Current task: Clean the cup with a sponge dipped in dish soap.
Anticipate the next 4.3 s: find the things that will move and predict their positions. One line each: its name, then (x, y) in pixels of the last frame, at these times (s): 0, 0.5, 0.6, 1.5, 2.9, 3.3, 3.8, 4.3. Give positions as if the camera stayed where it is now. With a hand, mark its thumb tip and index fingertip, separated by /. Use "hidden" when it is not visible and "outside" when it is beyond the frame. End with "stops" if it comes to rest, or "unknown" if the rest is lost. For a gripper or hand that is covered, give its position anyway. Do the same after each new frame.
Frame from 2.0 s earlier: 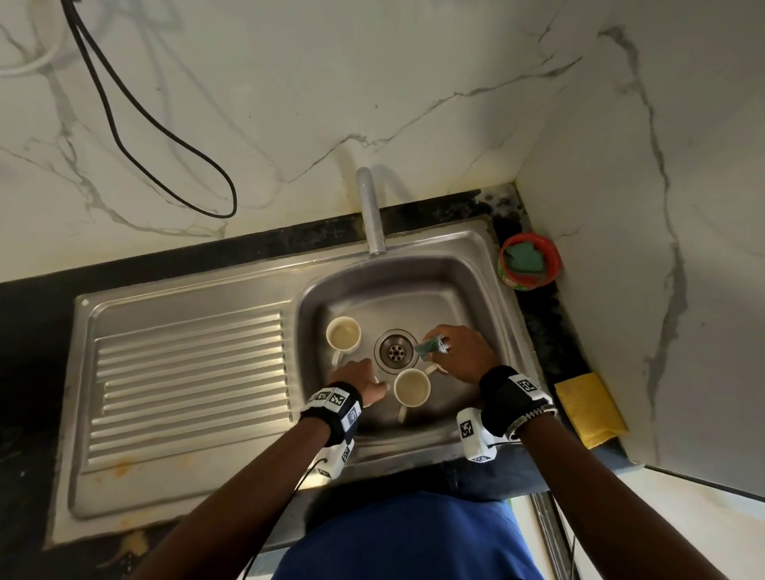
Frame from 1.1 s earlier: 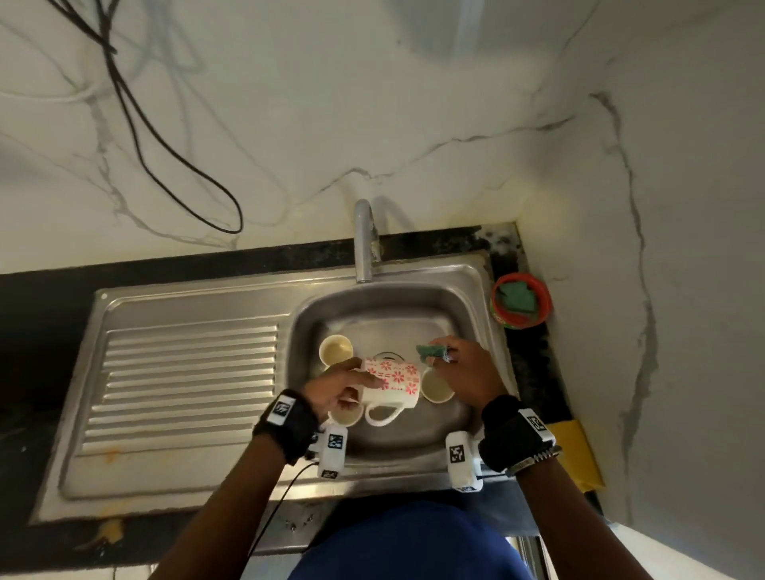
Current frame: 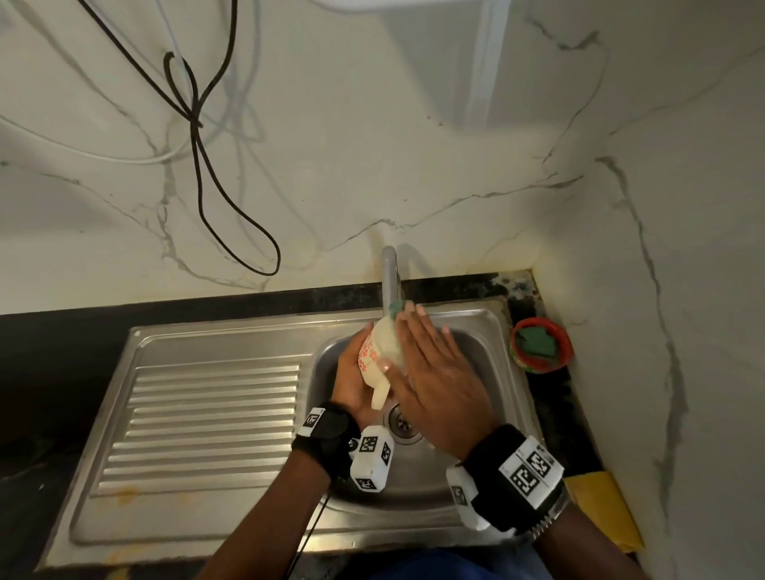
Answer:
white mug with red flowers: (379, 355) (377, 354) (377, 363) (384, 366) (367, 356) (393, 375) (386, 359) (387, 370)
green scrub sponge: (396, 310) (382, 328) (371, 328) (411, 341) (414, 349) (409, 327) hidden hidden
left hand: (380, 333)/(408, 332) (366, 329)/(397, 334) (371, 333)/(398, 336) (402, 384)/(399, 358) (386, 361)/(371, 338) (382, 353)/(383, 346) (369, 331)/(383, 337) (366, 333)/(383, 345)
right hand: (384, 367)/(398, 317) (382, 376)/(390, 323) (377, 381)/(379, 326) (408, 344)/(401, 324) (422, 345)/(420, 338) (414, 322)/(412, 308) (404, 366)/(384, 346) (389, 394)/(383, 371)

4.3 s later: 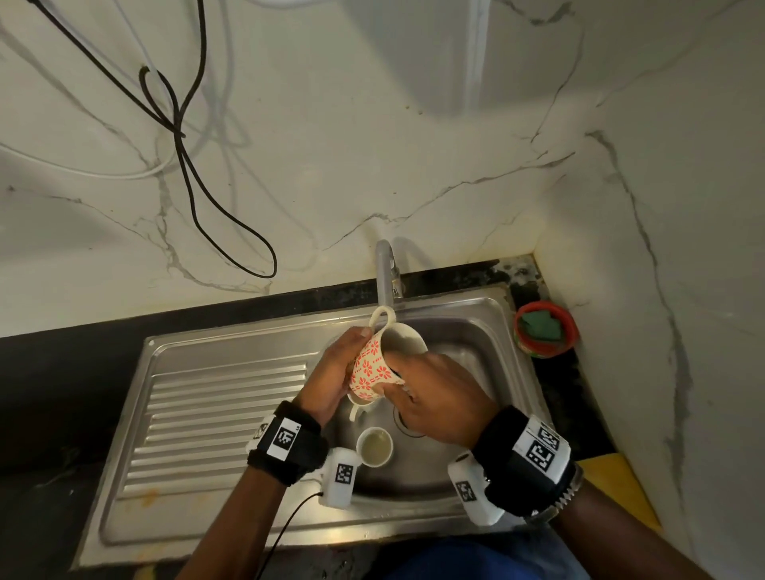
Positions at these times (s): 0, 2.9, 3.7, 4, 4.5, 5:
white mug with red flowers: (382, 361) (374, 370) (392, 396) (392, 375) (390, 356) (371, 371)
green scrub sponge: hidden hidden (414, 352) (386, 338) (382, 337) (378, 336)
left hand: (360, 326)/(380, 338) (363, 335)/(378, 351) (370, 365)/(371, 382) (362, 351)/(374, 367) (350, 340)/(369, 360) (369, 361)/(387, 369)
right hand: (383, 384)/(378, 362) (344, 397)/(355, 371) (400, 363)/(407, 352) (409, 377)/(394, 342) (387, 417)/(370, 373) (372, 392)/(375, 332)

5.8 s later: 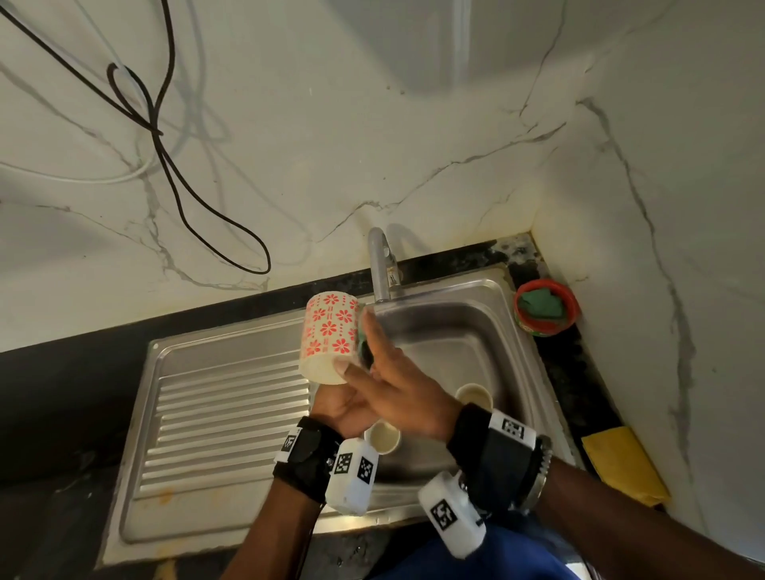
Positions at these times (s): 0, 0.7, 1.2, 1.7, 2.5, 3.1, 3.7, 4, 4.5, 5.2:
white mug with red flowers: (330, 337) (398, 394) (415, 385) (439, 350) (466, 350) stops
white mug with red flowers: (473, 398) (473, 398) (473, 398) (473, 398) (474, 398) (456, 373) (403, 387) (393, 373) (389, 360) (399, 350)
green scrub sponge: (362, 340) (431, 407) (436, 374) (501, 391) (509, 387) (481, 357) (422, 349) (394, 343) hidden hidden
left hand: (347, 361)/(361, 352) (380, 370)/(390, 379) (409, 406)/(403, 412) (436, 372)/(438, 384) (471, 416)/(451, 412) (444, 381)/(439, 401) (377, 348)/(390, 361) (367, 338)/(383, 356) (377, 332)/(393, 353) (378, 318)/(394, 330)
right hand: (334, 370)/(354, 310) (414, 400)/(403, 397) (436, 388)/(421, 376) (498, 402)/(491, 384) (497, 395)/(495, 381) (482, 366)/(469, 348) (420, 355)/(404, 342) (409, 358)/(394, 338) (403, 364)/(399, 326) (412, 355)/(405, 316)

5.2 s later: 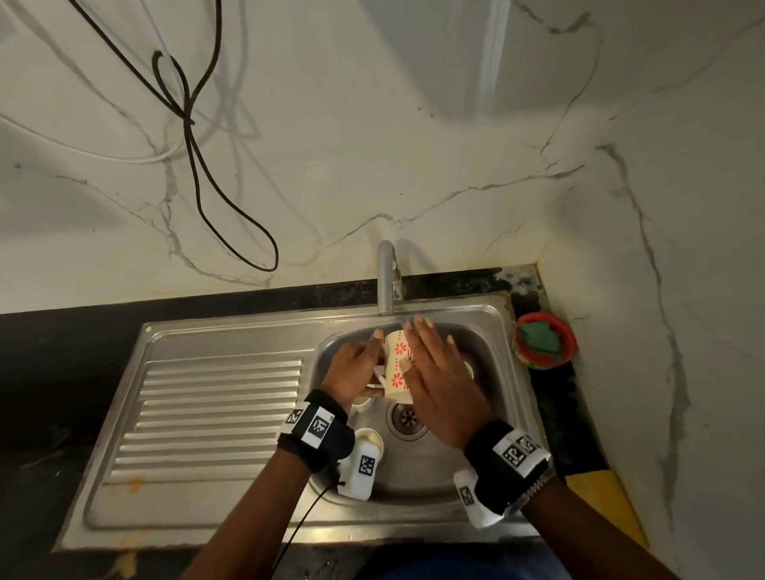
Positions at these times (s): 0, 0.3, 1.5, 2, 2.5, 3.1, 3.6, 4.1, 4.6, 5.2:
white mug with red flowers: (399, 366) (394, 369) (393, 356) (403, 384) (390, 364) (383, 377) (383, 376) (397, 366) (388, 361) (395, 356)
green scrub sponge: hidden hidden (423, 339) (398, 339) (398, 339) (430, 355) (429, 367) (433, 349) (418, 360) (425, 329)
left hand: (378, 330)/(392, 344) (368, 335)/(385, 349) (410, 384)/(410, 385) (388, 344)/(417, 360) (376, 336)/(404, 344) (372, 346)/(395, 358) (380, 349)/(389, 350) (389, 342)/(400, 338) (380, 337)/(388, 333) (370, 336)/(390, 347)
right hand: (408, 372)/(406, 332) (402, 373)/(402, 331) (376, 391)/(411, 315) (379, 398)/(397, 334) (383, 392)/(399, 336) (428, 359)/(424, 346) (412, 367)/(417, 366) (415, 354)/(430, 347) (407, 350)/(422, 358) (425, 339)/(425, 329)

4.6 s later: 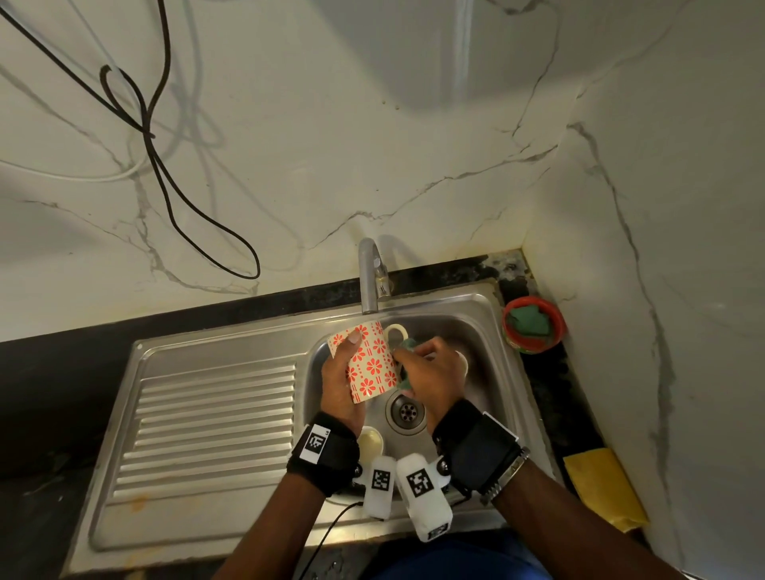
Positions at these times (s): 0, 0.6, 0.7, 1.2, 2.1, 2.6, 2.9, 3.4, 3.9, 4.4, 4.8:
white mug with red flowers: (366, 361) (375, 354) (378, 349) (367, 362) (385, 350) (363, 380) (369, 376) (384, 385) (367, 366) (363, 380) (354, 380)
green scrub sponge: (406, 355) (408, 324) (380, 352) (366, 357) (425, 334) (423, 346) (377, 393) (370, 392) (363, 391) (357, 390) (351, 389)
left hand: (365, 336)/(375, 331) (356, 336)/(379, 344) (358, 331)/(387, 338) (357, 339)/(386, 343) (378, 331)/(381, 333) (385, 383)/(370, 347) (396, 408)/(371, 352) (388, 424)/(392, 356) (364, 383)/(359, 334) (344, 340)/(379, 364) (342, 345)/(365, 369)
right hand: (393, 347)/(410, 353) (408, 335)/(408, 324) (392, 367)/(381, 339) (369, 395)/(372, 342) (413, 338)/(412, 319) (420, 351)/(415, 344) (386, 398)/(371, 389) (395, 429)/(377, 412) (371, 391)/(370, 383) (354, 419)/(352, 400) (351, 420)/(339, 398)

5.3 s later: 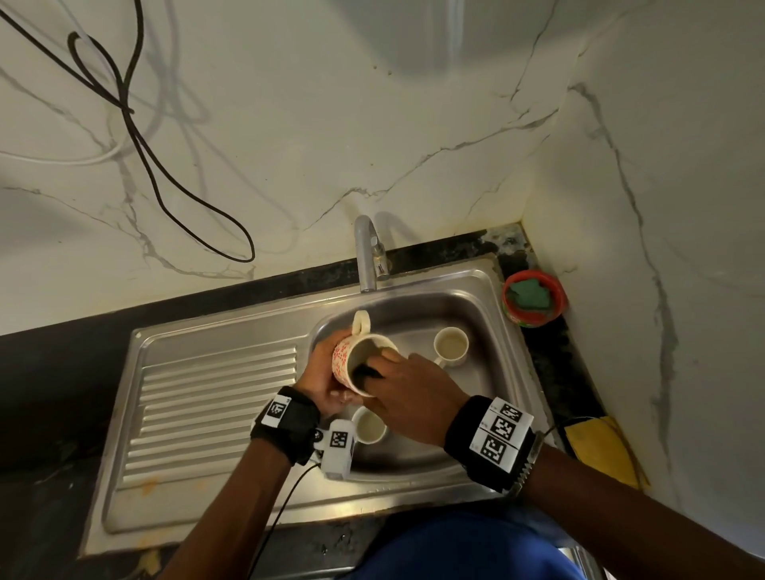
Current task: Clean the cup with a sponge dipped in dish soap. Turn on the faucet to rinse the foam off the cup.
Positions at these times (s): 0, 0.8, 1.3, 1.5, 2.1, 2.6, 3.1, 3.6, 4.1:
white mug with red flowers: (363, 362) (373, 356) (381, 363) (401, 377) (436, 402) (444, 395) (434, 415) hidden hidden
green scrub sponge: (363, 374) (373, 348) (409, 361) (423, 366) (462, 379) (468, 389) (460, 398) (523, 287) (525, 286)
left hand: (354, 327)/(373, 349) (365, 327)/(384, 352) (369, 338)/(387, 343) (385, 364)/(379, 365) (422, 399)/(425, 396) (437, 428)/(436, 429) (422, 418)/(413, 425) (518, 340)/(504, 300) (512, 351)/(497, 307)
right hand: (371, 396)/(365, 382) (378, 395)/(368, 373) (367, 370)/(368, 360) (397, 391)/(395, 365) (459, 382)/(460, 374) (468, 392)/(471, 385) (459, 397)/(460, 390) (544, 286)/(534, 283) (525, 301)/(523, 302)

